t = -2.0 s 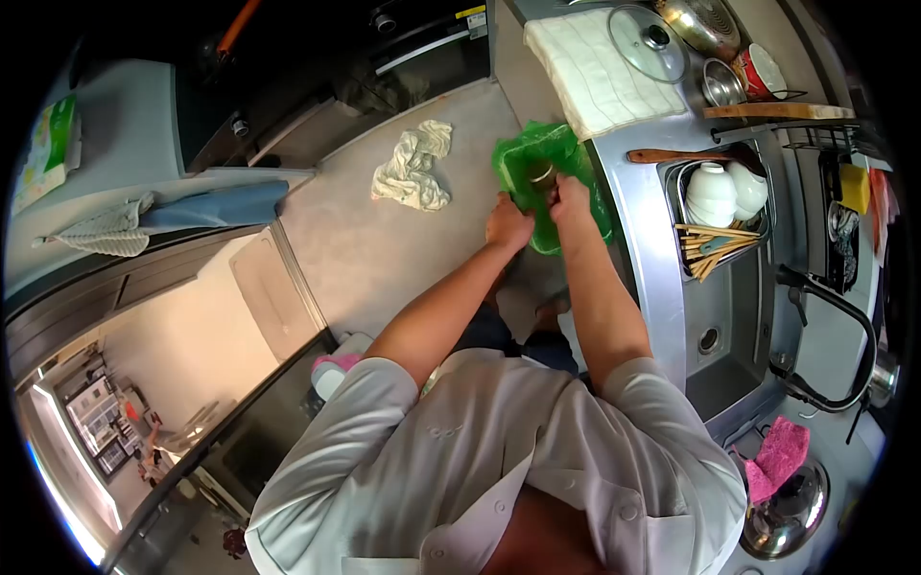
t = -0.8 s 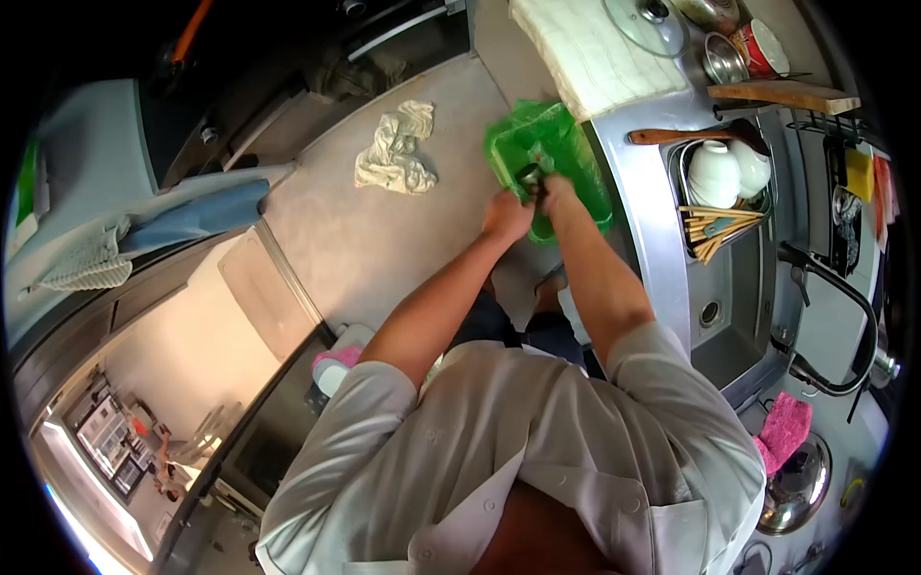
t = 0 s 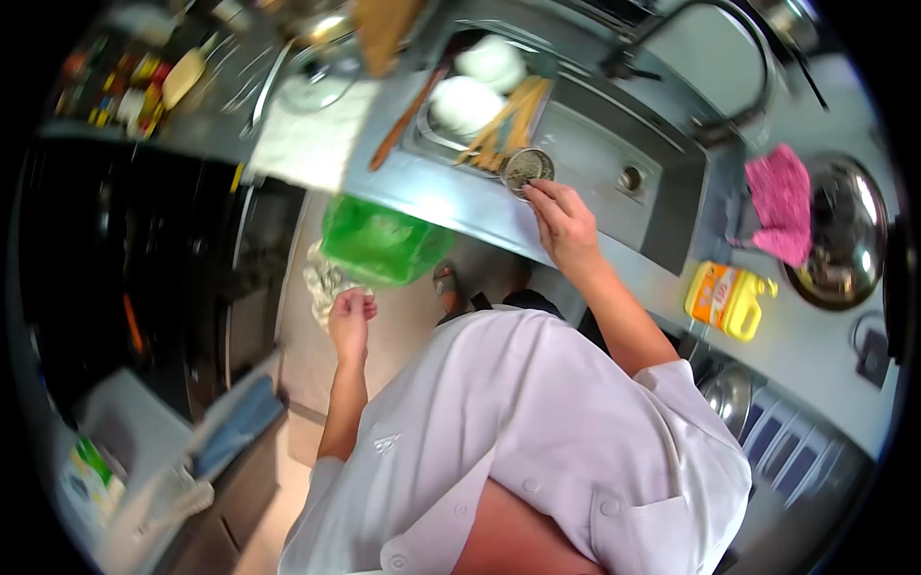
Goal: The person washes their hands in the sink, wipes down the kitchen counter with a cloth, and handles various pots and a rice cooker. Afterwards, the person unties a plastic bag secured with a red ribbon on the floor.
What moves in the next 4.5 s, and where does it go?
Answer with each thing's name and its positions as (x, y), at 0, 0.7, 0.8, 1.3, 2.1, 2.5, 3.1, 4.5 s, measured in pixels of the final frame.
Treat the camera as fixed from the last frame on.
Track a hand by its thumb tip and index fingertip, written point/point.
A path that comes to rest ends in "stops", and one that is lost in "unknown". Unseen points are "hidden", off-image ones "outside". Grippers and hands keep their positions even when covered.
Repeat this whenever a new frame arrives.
small metal sink strainer: (527, 170) (630, 181) stops
left hand: (357, 289)/(362, 291) (667, 112)/(659, 83) (671, 105)/(665, 77) (658, 150)/(641, 143) (627, 174)/(616, 172) (637, 161)/(641, 173) (654, 152)/(656, 166) (634, 161)/(636, 171)
right hand: (536, 204)/(530, 191) (639, 187)/(637, 183) (642, 185)/(637, 184) (651, 155)/(637, 149) (671, 152)/(660, 143) (634, 151)/(628, 149) (642, 144)/(640, 149) (645, 143)/(645, 140)

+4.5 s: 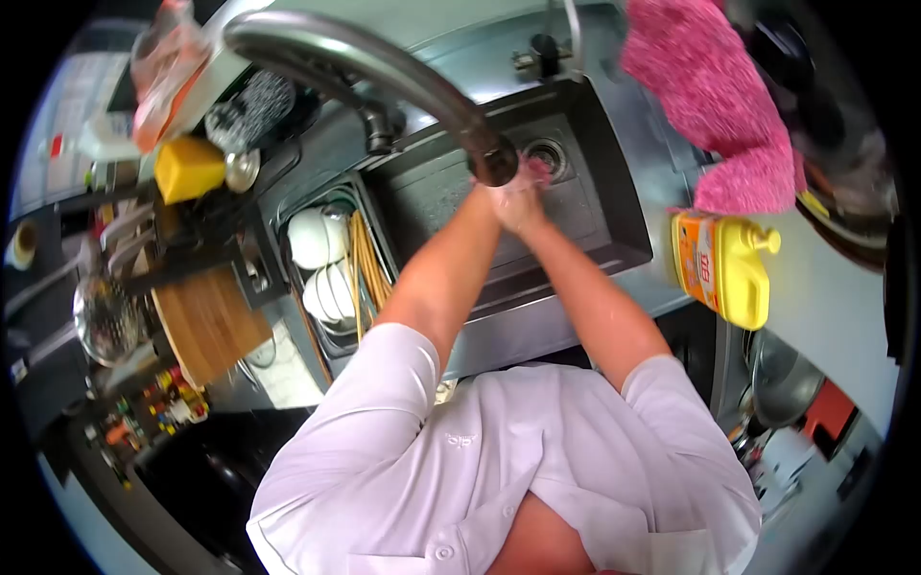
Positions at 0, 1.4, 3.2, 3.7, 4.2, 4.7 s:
pressure cooker with black handle and red valve: hidden hidden hidden (760, 499) (757, 475) (762, 486)
left hand: (516, 153)/(527, 161) (438, 162)/(373, 170) (495, 250)/(480, 219) (498, 255)/(477, 239) (694, 461)/(691, 445) (744, 438)/(754, 430)
right hand: (472, 184)/(476, 169) (534, 172)/(532, 161) (518, 232)/(525, 213) (717, 389)/(717, 384) (732, 461)/(735, 473) (740, 479)/(735, 480)

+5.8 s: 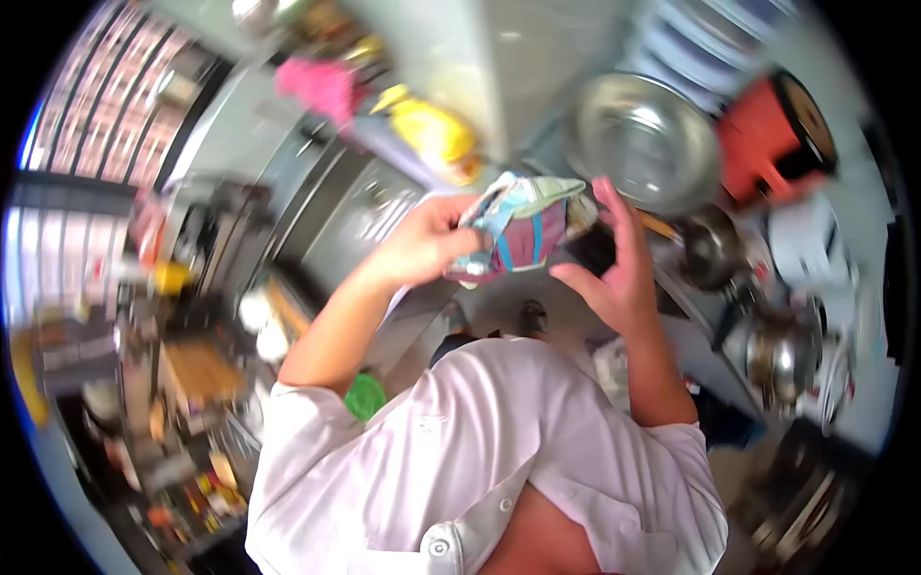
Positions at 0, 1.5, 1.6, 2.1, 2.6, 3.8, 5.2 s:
multicolored striped cloth: (521, 226) (272, 267) (302, 238) (329, 229) (314, 219) (340, 263) (381, 258)
metal colander with wooden handle: (709, 246) (709, 246) (709, 246) (709, 246) (709, 246) (709, 246) (739, 128)
left hand: (487, 242)/(504, 226) (320, 215)/(333, 209) (305, 229)/(317, 215) (294, 212)/(324, 205) (331, 226)/(336, 218) (318, 245)/(320, 259) (406, 248)/(402, 234)
right hand: (564, 258)/(610, 185) (281, 251)/(287, 244) (309, 227)/(313, 221) (330, 199)/(334, 207) (336, 207)/(339, 210) (628, 241)/(608, 244) (708, 207)/(692, 198)

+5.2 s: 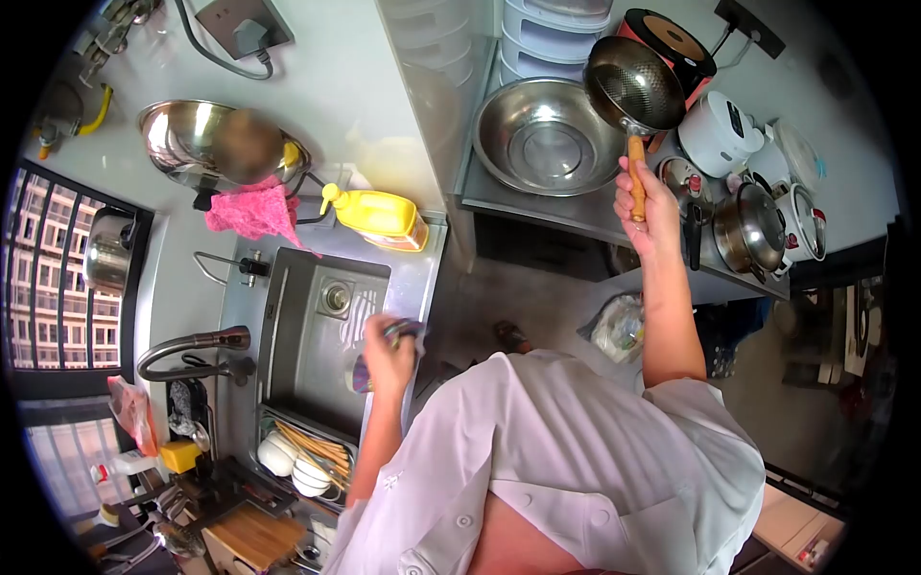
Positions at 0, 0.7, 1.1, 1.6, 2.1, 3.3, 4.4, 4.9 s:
multicolored striped cloth: (391, 349) (536, 247) (481, 380) (431, 484) (390, 449) (388, 463) (354, 513) (333, 528)
metal colander with wooden handle: (633, 86) (710, 135) (618, 110) (534, 130) (530, 128) stops
large stainless steel basin: (547, 137) (570, 155) (527, 250) (387, 407) (301, 415) (309, 410) hidden hidden
left hand: (406, 330)/(395, 319) (537, 200)/(537, 210) (468, 329)/(473, 343) (395, 464)/(406, 464) (340, 450)/(349, 444) (318, 473)/(346, 452) (314, 539)/(323, 528) (297, 548)/(310, 539)
right hand: (642, 163)/(625, 162) (725, 230)/(707, 224) (652, 180)/(637, 184) (577, 165)/(559, 176) (575, 188)/(555, 188) (372, 391)/(365, 388) unknown

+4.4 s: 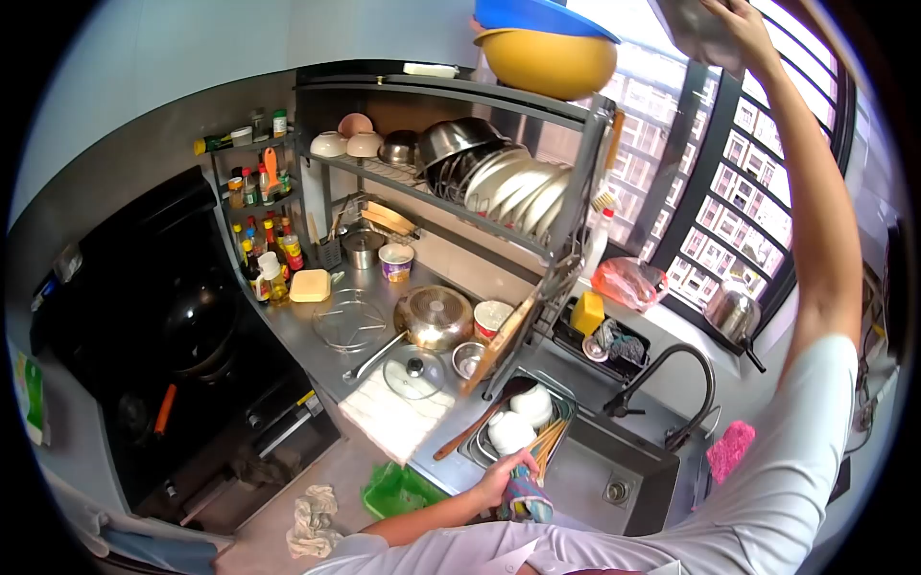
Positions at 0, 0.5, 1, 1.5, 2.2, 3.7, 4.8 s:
multicolored striped cloth: (524, 497) (522, 472) (552, 472) (581, 471) outside hidden hidden
left hand: (522, 451)/(533, 468) (535, 437)/(541, 458) unknown

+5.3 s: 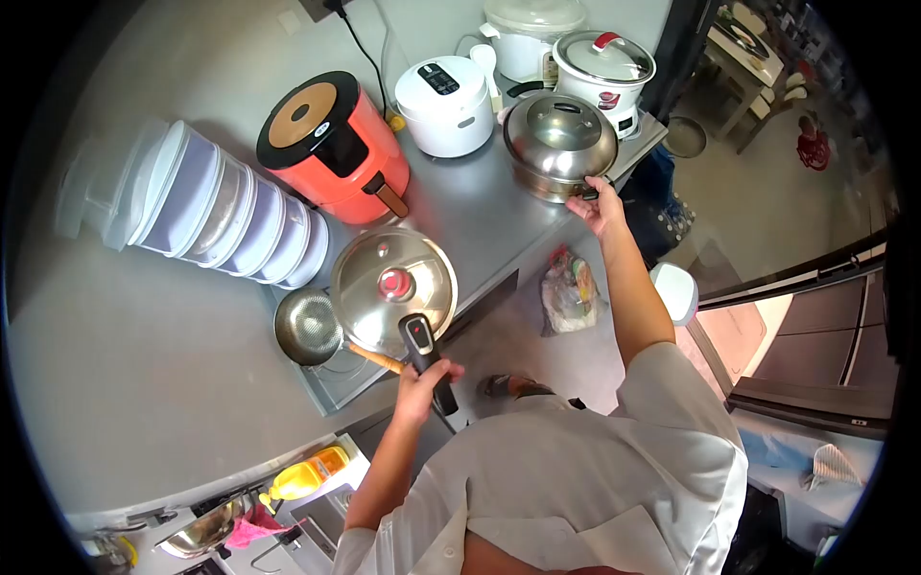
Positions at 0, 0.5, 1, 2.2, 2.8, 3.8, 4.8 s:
pressure cooker with black handle and red valve: (394, 290) (371, 308) (368, 316) (295, 403) (263, 352) (327, 303) (401, 293)
steel steamer pot with domed lid: (560, 144) (547, 161) (548, 136) (243, 115) (204, 215) stops
left hand: (444, 361)/(446, 359) (424, 382)/(427, 377) (422, 389)/(426, 387) (386, 442)/(391, 435) (342, 347)/(355, 342) (389, 387)/(402, 394) (197, 571)/(192, 560)
right hand: (588, 179)/(582, 182) (581, 222)/(587, 203) (609, 194)/(597, 181) (271, 74)/(280, 77) (363, 382)/(358, 343) (423, 354)/(418, 334) (489, 386)/(482, 365)

